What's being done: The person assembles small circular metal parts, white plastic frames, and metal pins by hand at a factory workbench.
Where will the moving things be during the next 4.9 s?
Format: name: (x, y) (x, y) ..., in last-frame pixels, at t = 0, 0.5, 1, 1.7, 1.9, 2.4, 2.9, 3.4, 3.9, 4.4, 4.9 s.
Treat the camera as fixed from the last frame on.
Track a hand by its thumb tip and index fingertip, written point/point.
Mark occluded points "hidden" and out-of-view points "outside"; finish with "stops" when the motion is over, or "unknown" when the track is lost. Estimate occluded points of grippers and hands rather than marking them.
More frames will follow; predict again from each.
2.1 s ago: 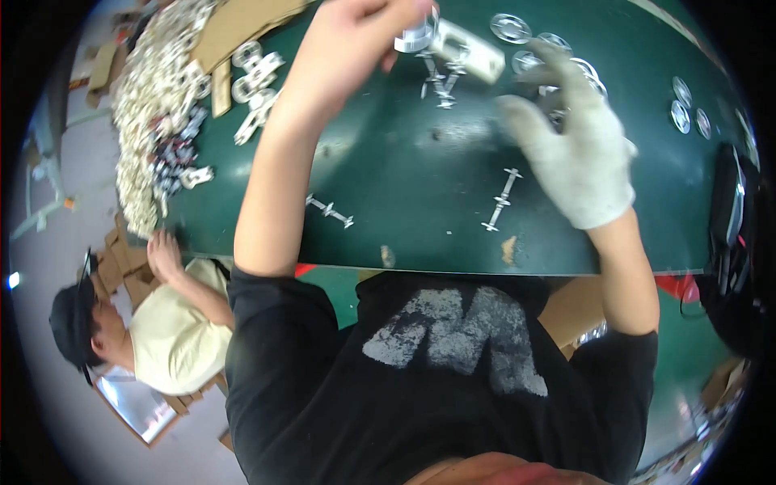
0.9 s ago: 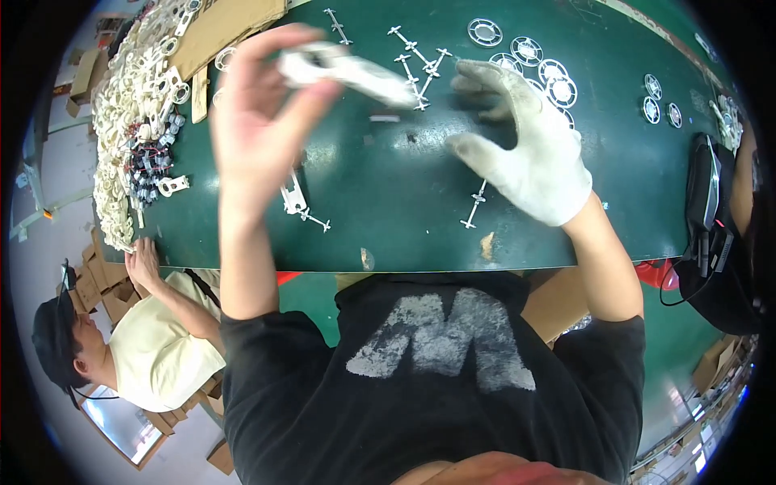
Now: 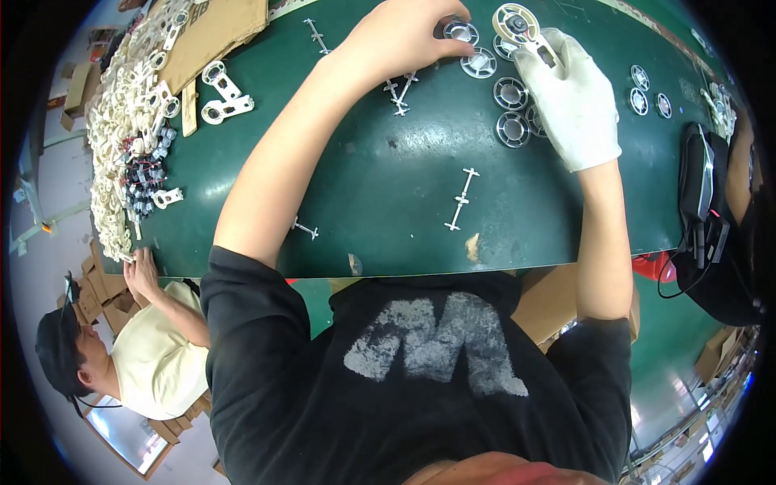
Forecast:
white plastic fan frame: (526, 36) (519, 47) (515, 48) (466, 108) (465, 113) (471, 140) (459, 88) hidden hidden hidden hidden
white plastic fan frame: hidden hidden hidden hidden (200, 188) (200, 188) (200, 188) (211, 229) (222, 259) (492, 163) (523, 150)
round chrome grille cover: (461, 33) (443, 24) (426, 22) (444, 96) (443, 104) (463, 143) (451, 91) hidden hidden hidden hidden
round chrome grille cover: (479, 63) (458, 60) (442, 49) (439, 48) (439, 48) (439, 48) (439, 48) (439, 48) (439, 48) (439, 48) (473, 50)
left hand: (461, 51)/(457, 21) (452, 37)/(451, 21) (432, 36)/(431, 19) (435, 122)/(450, 59) (433, 132)/(451, 74) (441, 156)/(473, 118) (451, 89)/(462, 72) outside (262, 197)/(252, 179) (474, 115)/(481, 64) (489, 75)/(480, 38)
right hand: (524, 52)/(535, 39) (515, 66)/(524, 52) (514, 67)/(524, 53) (464, 123)/(474, 85) (463, 132)/(471, 95) (448, 161)/(456, 161) (447, 121)/(459, 88) (480, 96)/(476, 68) (461, 99)/(452, 81) (476, 173)/(490, 137) (515, 175)/(524, 148)

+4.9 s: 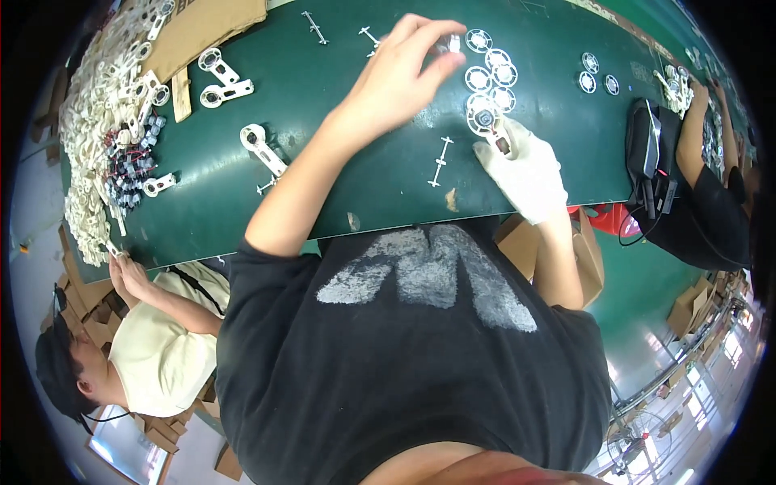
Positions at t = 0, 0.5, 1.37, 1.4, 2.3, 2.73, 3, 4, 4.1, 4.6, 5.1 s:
white plastic fan frame: (490, 124) (436, 129) (415, 118) (416, 121) hidden hidden hidden hidden hidden hidden hidden
white plastic fan frame: (262, 148) (262, 148) (262, 148) (262, 148) (319, 114) (541, 151) (513, 143) (443, 131) (437, 128) hidden hidden
round chrome grille cover: (450, 45) (430, 126) (418, 127) (418, 125) hidden hidden hidden hidden hidden hidden hidden
round chrome grille cover: (478, 104) (478, 104) (478, 104) (478, 104) (478, 104) (480, 114) (480, 111) (440, 137) (435, 134) hidden hidden
left hand: (462, 66)/(456, 35) (427, 152)/(436, 101) (424, 126)/(431, 104) (423, 121)/(429, 100) (320, 96)/(297, 106) (494, 132)/(472, 94) (489, 135)/(488, 104) (448, 139)/(453, 86) (443, 139)/(455, 109) outside (222, 106)/(213, 92)
right hand: (482, 142)/(489, 121) (441, 147)/(441, 146) (412, 149)/(414, 126) (414, 146)/(417, 124) (385, 160)/(391, 102) (525, 150)/(536, 141) (504, 148)/(508, 135) (429, 145)/(422, 140) (427, 148)/(421, 138) (459, 118)/(456, 96) (425, 148)/(420, 120)

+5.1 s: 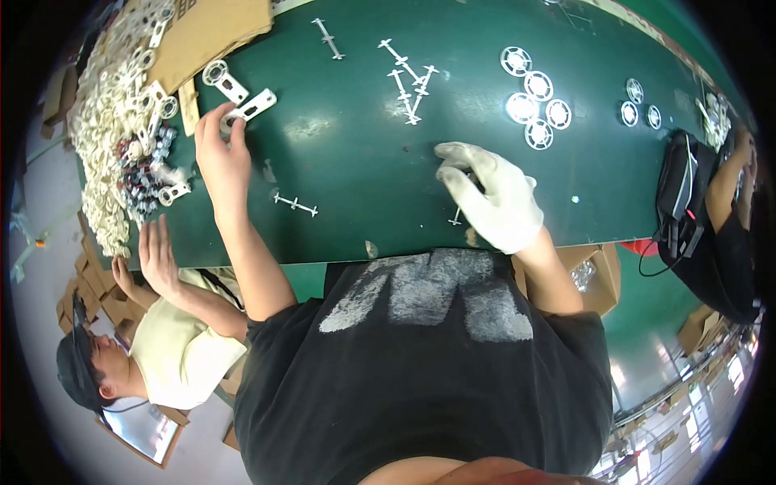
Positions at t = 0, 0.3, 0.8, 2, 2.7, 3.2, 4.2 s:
white plastic fan frame: (246, 112) (423, 128) (565, 171) hidden (485, 164) hidden hidden
white plastic fan frame: (224, 81) (224, 81) (224, 81) (224, 81) (224, 81) (224, 81) (342, 82)
left hand: (238, 117)/(228, 103) (401, 136)/(409, 116) (521, 124)/(531, 101) (467, 182)/(495, 175) (479, 176)/(497, 151) outside (339, 108)/(323, 73)
right hand: (450, 183)/(448, 153) (454, 177)/(457, 128) (557, 175)/(569, 165) (475, 178)/(478, 165) (470, 180)/(470, 153) (481, 170)/(482, 144) (474, 196)/(476, 169)

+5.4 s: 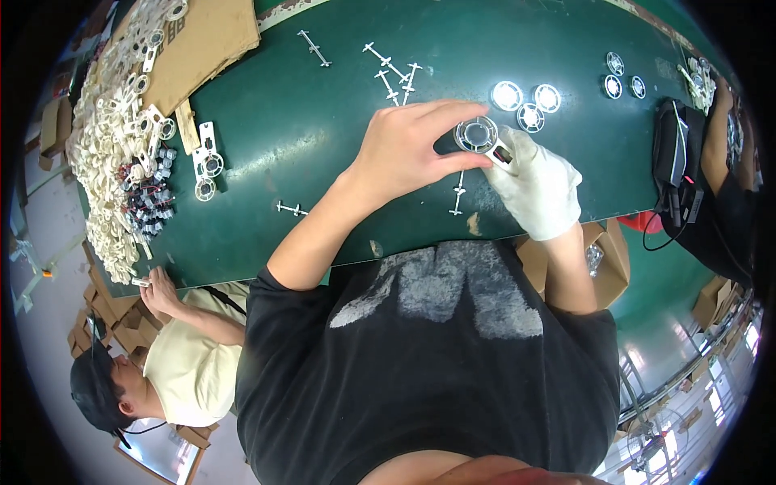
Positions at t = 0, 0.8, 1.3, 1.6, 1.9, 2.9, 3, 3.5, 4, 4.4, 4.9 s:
white plastic fan frame: (489, 142) (483, 157) hidden hidden hidden hidden hidden hidden hidden hidden hidden
white plastic fan frame: (210, 152) (210, 152) (210, 152) (223, 144) (234, 138) (272, 130) stops
white plastic fan frame: (204, 181) (204, 181) (204, 181) (204, 181) (215, 155) (252, 116) stops
white plastic fan frame: hidden hidden hidden hidden hidden (578, 162) (565, 164) (533, 152) (506, 151) (486, 157) outside
round chrome grille cover: (475, 133) (477, 157) hidden hidden hidden hidden hidden hidden hidden hidden hidden
round chrome grille cover: (507, 96) (507, 96) (507, 96) (507, 96) (507, 96) (509, 100) (504, 99) (488, 105) (496, 143) (483, 163) outside
left hand: (479, 163)/(481, 110) (490, 170)/(504, 149) outside (234, 106)/(210, 102) (261, 149)/(223, 138) (506, 120)/(516, 83) (504, 119)/(512, 86) (483, 125)/(495, 92) (495, 169)/(512, 125) (495, 184)/(507, 141) outside
right hand: (484, 157)/(498, 129) (470, 167)/(470, 155) (498, 156)/(499, 128) (496, 152)/(491, 128) (468, 150)/(460, 129) (565, 162)/(576, 149) (552, 166)/(566, 154) (529, 155)/(536, 145) (505, 161)/(506, 152) (471, 174)/(464, 153) (475, 172)/(479, 133)

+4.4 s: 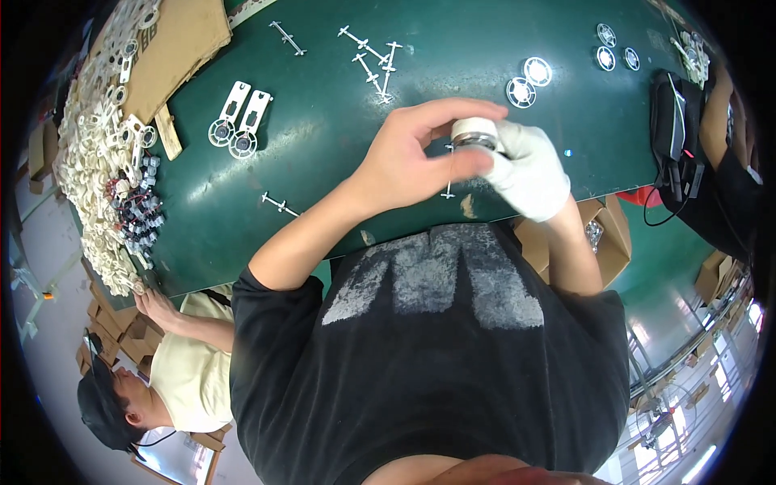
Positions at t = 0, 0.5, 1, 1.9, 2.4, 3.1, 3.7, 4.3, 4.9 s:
white plastic fan frame: (250, 126) (250, 123) (250, 120) (563, 142) (485, 116) (467, 134) (465, 149) hidden hidden
white plastic fan frame: (229, 115) (229, 115) (229, 115) (229, 115) (229, 115) (229, 115) (229, 115) (229, 115) (500, 118)
white plastic fan frame: (477, 135) outside hidden hidden hidden hidden hidden hidden hidden
round chrome grille cover: (474, 141) outside hidden hidden hidden hidden hidden hidden hidden
round chrome grille cover: (520, 92) (520, 92) (520, 92) (516, 94) (465, 106) (452, 130) (461, 156) hidden hidden
left hand: (488, 163)/(498, 116) outside (259, 133)/(240, 124) (519, 112)/(520, 76) (479, 100)/(476, 73) (454, 155)/(462, 100) (480, 174)/(488, 135) (246, 73)/(241, 55) (507, 140)/(517, 80)
right hand: (462, 153)/(454, 132) (466, 151)/(468, 111) (462, 154)/(460, 124) (556, 148)/(570, 146) (476, 134)/(495, 108) (466, 152)/(467, 132) (447, 165)/(468, 144) (480, 144)/(476, 111) (498, 133)/(509, 116)

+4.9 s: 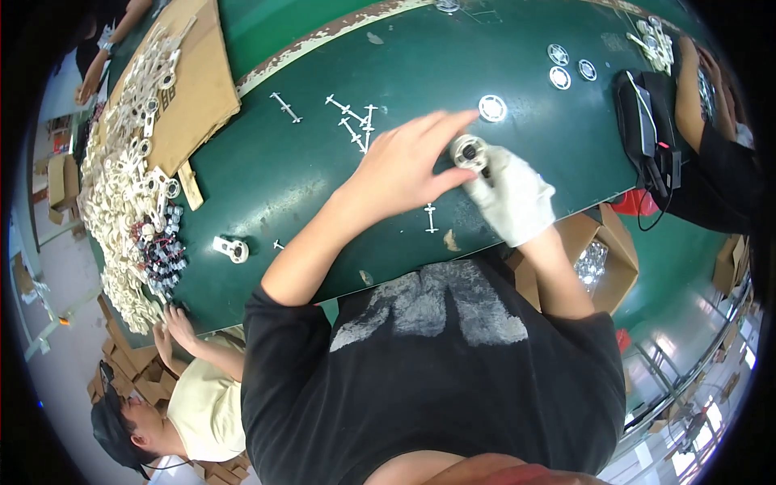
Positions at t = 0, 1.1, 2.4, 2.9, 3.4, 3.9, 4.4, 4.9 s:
white plastic fan frame: (474, 159) (450, 172) hidden hidden hidden hidden hidden hidden
white plastic fan frame: (232, 249) (232, 249) (232, 249) (232, 249) (232, 249) (232, 249) (370, 156) (588, 164)
round chrome grille cover: (492, 108) (435, 169) hidden hidden hidden hidden hidden hidden
thin metal pin sprue: (279, 245) (279, 245) (279, 245) (279, 217) hidden hidden hidden hidden
thin metal pin sprue: (430, 216) (430, 216) (430, 216) (391, 170) hidden hidden hidden hidden
bunch of metal pin sprues: (354, 122) (354, 122) (354, 122) (354, 122) (283, 40) (287, 5) stops
left hand: (472, 177)/(473, 121) (434, 186)/(448, 158) (328, 112)/(329, 86) (363, 231)/(332, 185) (343, 29)/(328, 10) (228, 252)/(215, 219) (369, 153)/(362, 147) (459, 23)/outside
right hand: (467, 172)/(477, 156) (448, 175)/(458, 163) (446, 185)/(450, 159) (404, 183)/(403, 157) (424, 130)/(416, 122) (413, 134)/(406, 127) (400, 176)/(398, 157) (601, 157)/(585, 141)

